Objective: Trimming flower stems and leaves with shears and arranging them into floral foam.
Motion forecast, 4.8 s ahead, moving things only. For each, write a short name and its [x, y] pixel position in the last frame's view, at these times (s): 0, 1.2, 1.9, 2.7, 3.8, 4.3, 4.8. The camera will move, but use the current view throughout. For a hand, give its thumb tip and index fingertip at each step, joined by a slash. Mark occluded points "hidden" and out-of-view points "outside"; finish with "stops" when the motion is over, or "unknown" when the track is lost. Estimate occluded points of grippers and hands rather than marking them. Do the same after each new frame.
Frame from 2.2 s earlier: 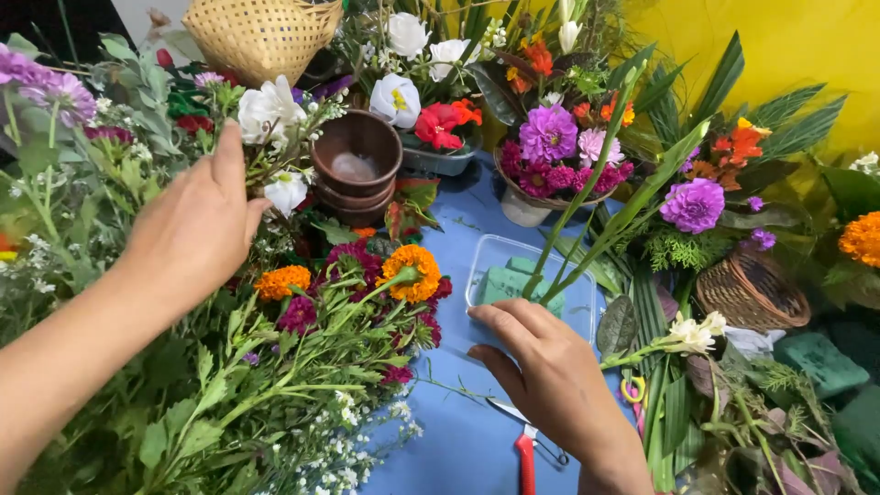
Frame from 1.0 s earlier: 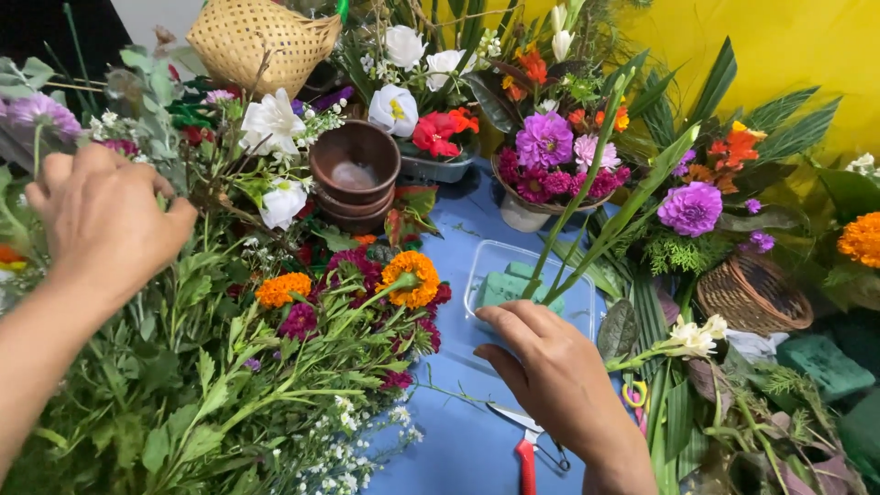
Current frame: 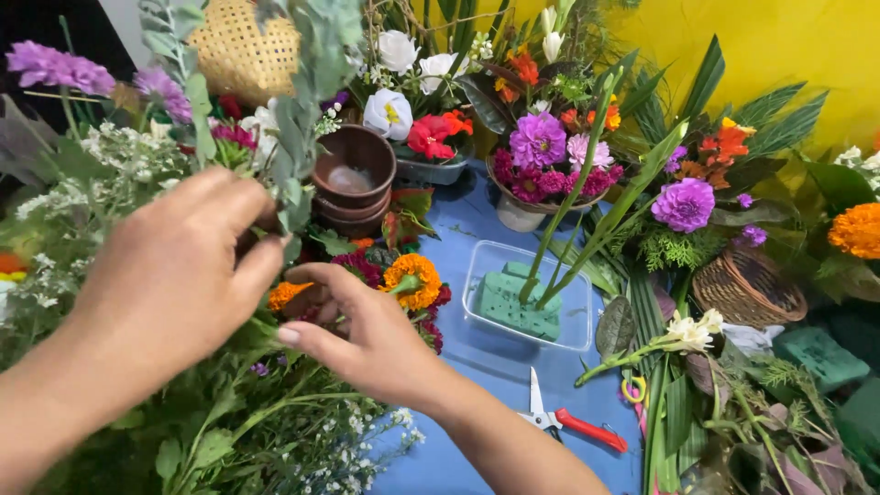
forked grey-green eucalyptus branch: [282, 172] [283, 254] [327, 241] [305, 245] [301, 188] [317, 194] [318, 164]
leafy stem with magenta flower: [231, 158] [267, 239] [281, 233] [298, 258] [211, 234] [157, 221] [115, 213]
left hand: [260, 241]/[252, 220] [205, 323]/[220, 330] [199, 337]/[211, 293] [227, 354]/[219, 340] [135, 318]/[197, 285] [151, 298]/[156, 271] [102, 326]/[45, 257]
right hand: [291, 335]/[293, 279] [295, 300]/[277, 302] [287, 316]/[264, 316] [294, 315]/[279, 306] [289, 209]/[261, 194] [318, 213]/[298, 222] [333, 148]/[295, 150]

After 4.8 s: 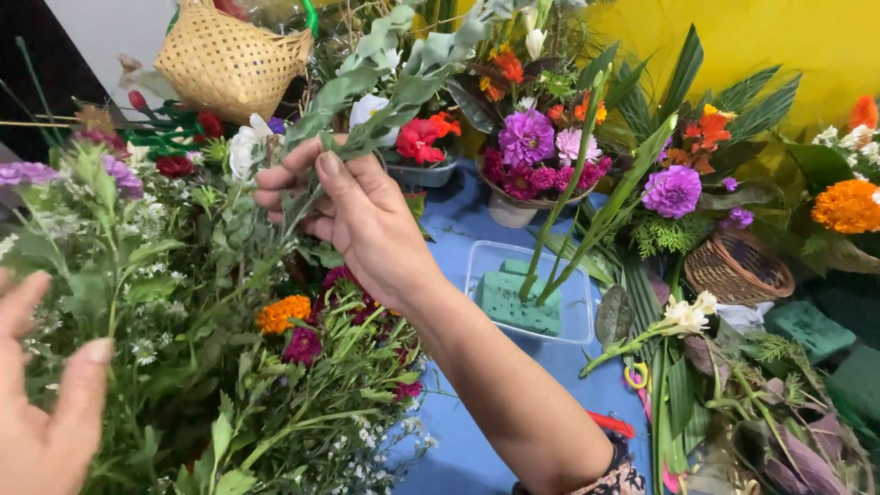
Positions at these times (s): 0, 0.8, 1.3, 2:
forked grey-green eucalyptus branch: [316, 172] [334, 169] [345, 218] [382, 268]
left hand: [103, 347]/[40, 281] [274, 456]/[275, 371] [285, 415]/[280, 333] [283, 302]/[275, 240]
right hand: [329, 156]/[292, 160] [372, 115]/[325, 115] [349, 162]/[304, 165] [417, 236]/[373, 234]

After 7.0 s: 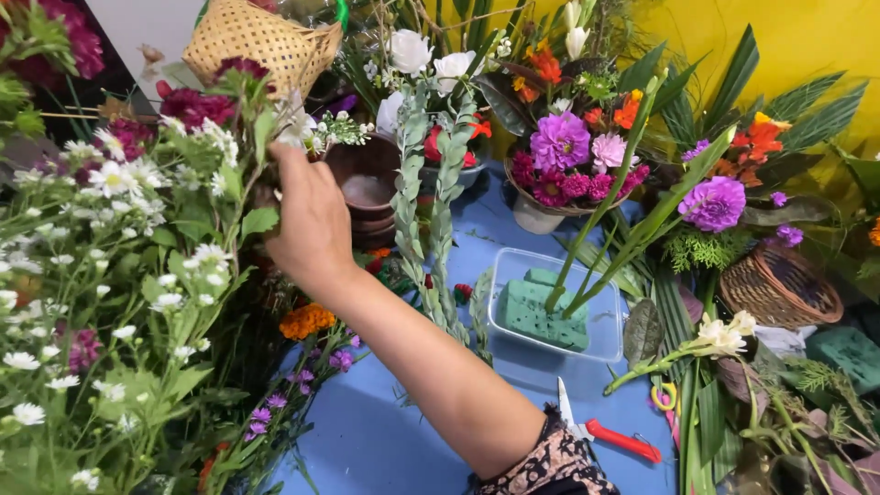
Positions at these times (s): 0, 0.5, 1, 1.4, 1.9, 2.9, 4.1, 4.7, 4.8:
bunch of white daisies, magenta and orange flowers: hidden hidden [177, 232] [201, 235] [306, 299] stops
thin brown twig: [268, 138] [252, 81] [376, 35] [406, 49] [384, 101] [403, 153] [430, 196] [514, 273] [512, 275]
right hand: [267, 216]/[274, 154] [284, 162]/[262, 78] [420, 90]/[398, 2] [455, 87]/outside [449, 138]/[444, 84] [445, 179]/[427, 153] [496, 227]/[460, 194] [543, 317]/[516, 287] [540, 322]/[512, 293]

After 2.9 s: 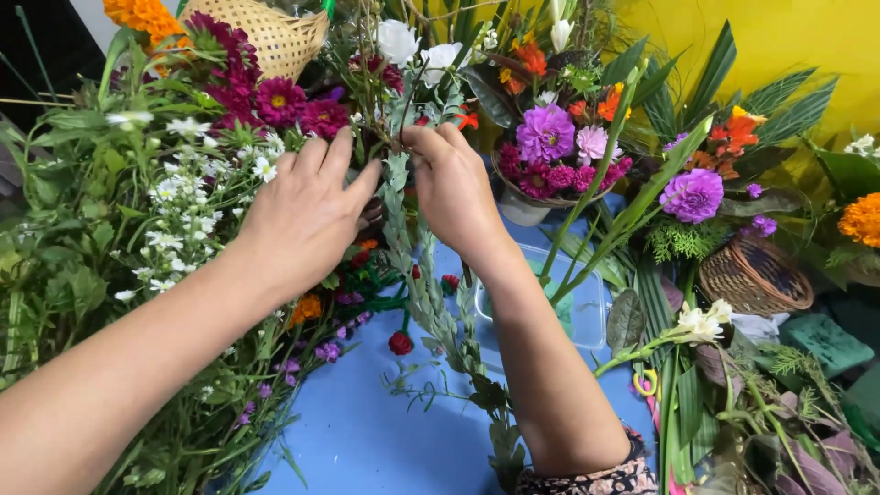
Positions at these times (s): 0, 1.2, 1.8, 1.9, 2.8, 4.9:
thin brown twig: [378, 135] [407, 168] [492, 265] [491, 267] [784, 333] hidden
dark oval leaf with purple underside: [626, 320] [626, 320] [626, 320] [626, 320] [626, 320] [653, 323]
left hand: [353, 208]/[366, 158] [348, 211]/[345, 133] [457, 105]/[441, 113] [497, 89]/[475, 99] [537, 320]/[548, 272] outside
right hand: [423, 163]/[405, 137] [473, 209]/[438, 177] [522, 298]/[495, 270] [519, 304]/[491, 276] [754, 343]/[749, 319] [684, 328]/[678, 341]

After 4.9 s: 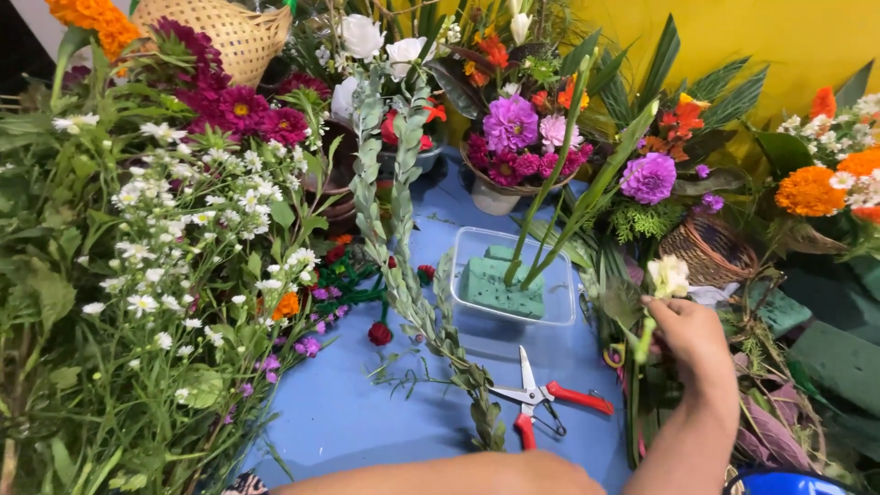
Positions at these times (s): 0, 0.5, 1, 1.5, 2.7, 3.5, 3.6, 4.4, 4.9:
cream tuberose stem: [656, 302] [705, 249] [608, 246] [545, 240] [520, 252] [455, 211] [458, 212] [579, 251] [565, 261]
dark oval leaf with purple underside: [622, 302] [645, 267] [541, 269] [520, 236] hidden [644, 304] stops
left hand: outside [572, 354]/[576, 326] [547, 295]/[523, 224] [518, 257]/[548, 248] [531, 265]/[529, 265] [461, 202]/[470, 196] [470, 207]/[479, 202] [508, 308]/[509, 289] [502, 335]/[508, 296]
right hand: [649, 305]/[644, 317] [669, 293]/[667, 276] [574, 288]/[573, 269] [530, 297]/[525, 274] [594, 292]/[591, 273] [535, 307]/[519, 278] [530, 307]/[516, 278] [545, 261]/[542, 255] [532, 273]/[535, 267]

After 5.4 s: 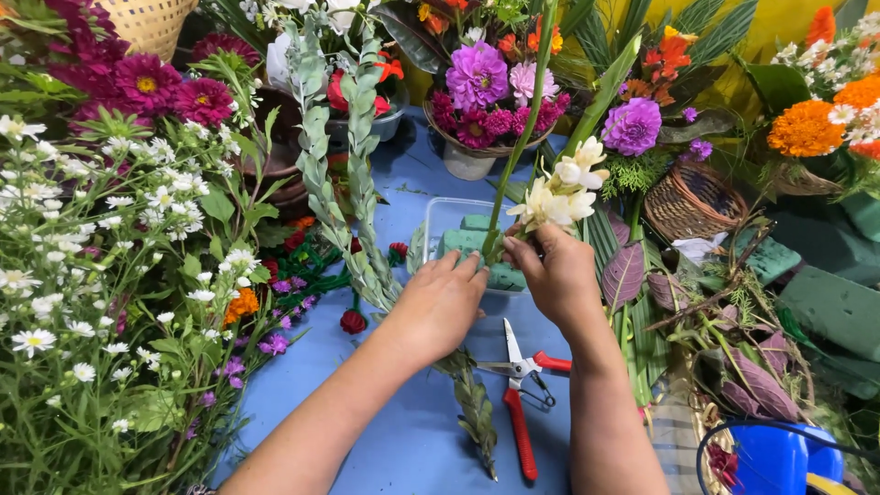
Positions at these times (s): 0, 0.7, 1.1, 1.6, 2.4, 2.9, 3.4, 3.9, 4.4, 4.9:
cream tuberose stem: [539, 220] [510, 212] [490, 223] [501, 224] [533, 252] [533, 251] [535, 256] [507, 222] [512, 227] [538, 208]
left hand: [478, 315]/[485, 269] [498, 243]/[500, 228] [488, 242]/[482, 241] [499, 252]/[494, 245] [509, 279]/[513, 267] [512, 278]/[518, 270] [511, 281]/[518, 276] [500, 249]/[505, 234] [512, 242]/[512, 224] [525, 218]/[529, 213]
right hand: [507, 244]/[513, 250] [491, 266]/[493, 285] [502, 250]/[510, 239] [510, 230]/[515, 228] [616, 209]/[624, 192] [607, 217]/[602, 212] [587, 233]/[589, 225] [545, 260]/[537, 244] [487, 274]/[490, 270] [504, 249]/[522, 258]

